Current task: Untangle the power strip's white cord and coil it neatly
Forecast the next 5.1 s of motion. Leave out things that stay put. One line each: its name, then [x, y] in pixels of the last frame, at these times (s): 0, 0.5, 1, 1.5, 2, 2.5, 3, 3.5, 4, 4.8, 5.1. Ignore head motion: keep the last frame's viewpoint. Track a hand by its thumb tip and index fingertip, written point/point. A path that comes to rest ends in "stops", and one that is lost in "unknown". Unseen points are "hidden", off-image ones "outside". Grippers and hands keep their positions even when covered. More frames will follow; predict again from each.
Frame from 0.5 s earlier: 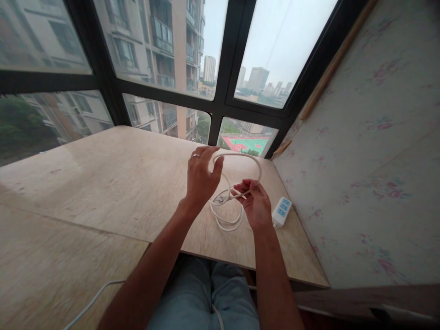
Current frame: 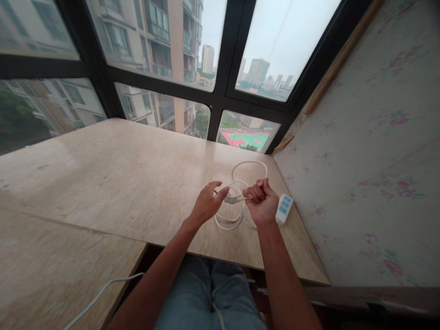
white power cord with plug: [235, 196] [237, 195] [238, 191] [241, 178] [240, 175] [241, 168] [234, 170] [240, 177] [242, 183] [247, 173] [246, 170]
left hand: [226, 188]/[224, 185] [224, 204]/[206, 210] [216, 195]/[210, 200] [219, 181]/[212, 185] [238, 165]/[234, 171] [238, 151]/[239, 155] [227, 142]/[230, 152] [238, 150]/[244, 158] [251, 161]/[250, 160] [247, 162]/[241, 173] [243, 151]/[239, 161]
right hand: [266, 175]/[260, 186] [277, 178]/[274, 187] [302, 175]/[307, 177] [297, 159]/[297, 159] [291, 155]/[282, 157] [274, 150]/[266, 167] [243, 159]/[242, 158] [248, 165]/[254, 149] [247, 172]/[244, 169] [276, 153]/[273, 153] [278, 150]/[274, 152]

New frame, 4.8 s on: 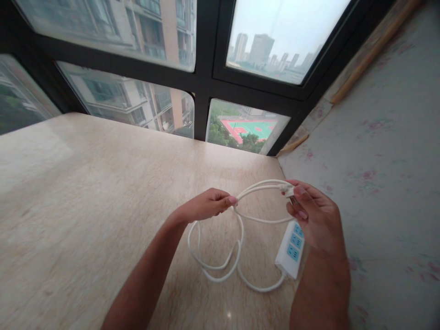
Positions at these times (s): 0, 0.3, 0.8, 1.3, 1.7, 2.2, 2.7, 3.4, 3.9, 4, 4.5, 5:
white power cord with plug: [239, 220] [238, 217] [233, 219] [230, 201] [229, 201] [221, 206] [221, 217] [230, 217] [229, 215] [230, 215] [231, 208] [239, 210]
left hand: [239, 200]/[230, 214] [232, 181]/[227, 194] [194, 165]/[194, 191] [215, 170]/[224, 175] [228, 177]/[231, 170] [203, 159]/[213, 176] [215, 165]/[218, 181] [227, 179]/[228, 189] [227, 185]/[222, 189] [227, 183]/[222, 188] [222, 170]/[226, 177] [233, 180]/[235, 182]
right hand: [294, 187]/[286, 182] [298, 183]/[287, 180] [272, 182]/[264, 184] [273, 181]/[268, 184] [249, 189]/[246, 187] [235, 191]/[229, 189] [230, 196]/[226, 196] [253, 187]/[244, 190] [249, 193]/[247, 206] [249, 195]/[245, 206] [252, 184]/[245, 196] [260, 181]/[252, 190]

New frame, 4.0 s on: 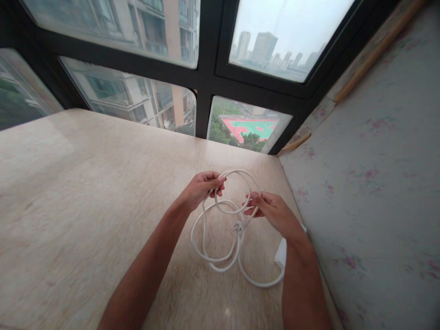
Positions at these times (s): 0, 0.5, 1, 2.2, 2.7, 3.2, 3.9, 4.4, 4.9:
white power cord with plug: [230, 211] [232, 203] [240, 206] [247, 200] [234, 206] [233, 215] [230, 220] [225, 230] [230, 238]
left hand: [228, 179]/[223, 184] [223, 166]/[227, 173] [234, 176]/[236, 179] [245, 192]/[244, 184] [214, 159]/[227, 179] [217, 159]/[234, 179] [218, 161]/[229, 179] [221, 168]/[232, 175] [220, 170]/[237, 177]
right hand: [250, 192]/[246, 203] [253, 180]/[246, 192] [261, 177]/[253, 187] unknown

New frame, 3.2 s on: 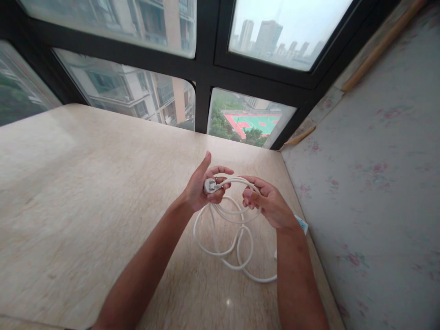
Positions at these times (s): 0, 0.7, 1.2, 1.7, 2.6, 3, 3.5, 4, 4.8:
white power strip with blue sockets: [300, 226] [300, 226] [300, 226] [300, 226] [300, 226] [300, 226] [287, 235] stops
white power cord with plug: [230, 211] [228, 216] [223, 226] [227, 234] [275, 192] [286, 182] [299, 184] [299, 210] [253, 191]
left hand: [214, 152]/[232, 174] [215, 155]/[227, 174] [219, 162]/[231, 170] [217, 164]/[236, 172] [235, 212]/[230, 210] [213, 200]/[206, 209] [192, 186]/[196, 183] [232, 203]/[233, 186] [234, 174]/[240, 184]
right hand: [242, 191]/[236, 179] [243, 191]/[237, 204] [219, 209]/[223, 193] [218, 208]/[218, 202] [337, 170]/[326, 186] [396, 197]/[366, 210] [382, 179]/[359, 195] [397, 191]/[347, 189] [305, 167]/[292, 181]

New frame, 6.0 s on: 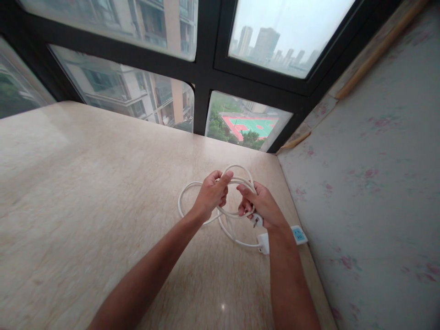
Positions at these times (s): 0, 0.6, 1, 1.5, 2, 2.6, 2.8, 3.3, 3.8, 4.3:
white power cord with plug: [234, 195] [257, 188] [255, 187] [239, 188] [247, 191] [237, 187] [231, 187] [232, 205] [238, 203] [233, 198]
left hand: [234, 170]/[224, 183] [240, 193]/[241, 203] [242, 193]/[243, 196] [243, 198]/[246, 178] [254, 221]/[256, 184] [217, 173]/[236, 175] [206, 163]/[228, 173] [223, 172]/[233, 194] [225, 168]/[239, 195] [229, 181]/[233, 160]
right hand: [238, 187]/[241, 190] [293, 171]/[284, 184] [294, 170]/[282, 182] [269, 175]/[258, 188] [268, 181]/[260, 191] [246, 181]/[243, 189] [240, 181]/[241, 185] [246, 204]/[233, 192] [258, 204]/[251, 194] [259, 178]/[257, 190]

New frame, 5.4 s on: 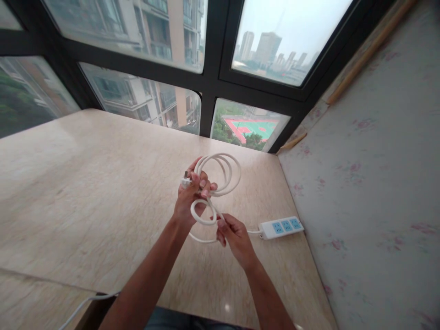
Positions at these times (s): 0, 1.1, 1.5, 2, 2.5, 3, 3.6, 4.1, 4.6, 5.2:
white power cord with plug: [215, 186] [183, 222] [132, 208] [77, 218] [131, 246] [148, 276] [166, 325] [179, 304] [167, 315] [173, 296]
left hand: [200, 170]/[201, 166] [137, 205]/[143, 199] [78, 197]/[69, 205] [17, 210]/outside [62, 247]/[45, 284] [75, 276]/[85, 263] [160, 307]/[173, 295] [198, 321]/[190, 315] [214, 298]/[196, 295] [210, 231]/[201, 274]
right hand: [218, 222]/[210, 222] [243, 229]/[247, 234] [236, 240]/[242, 222] [225, 313]/[232, 266] [200, 289]/[207, 269] [241, 261]/[238, 262] [215, 304]/[227, 300] [205, 284]/[200, 249] [186, 301]/[199, 235] [196, 275]/[189, 266]

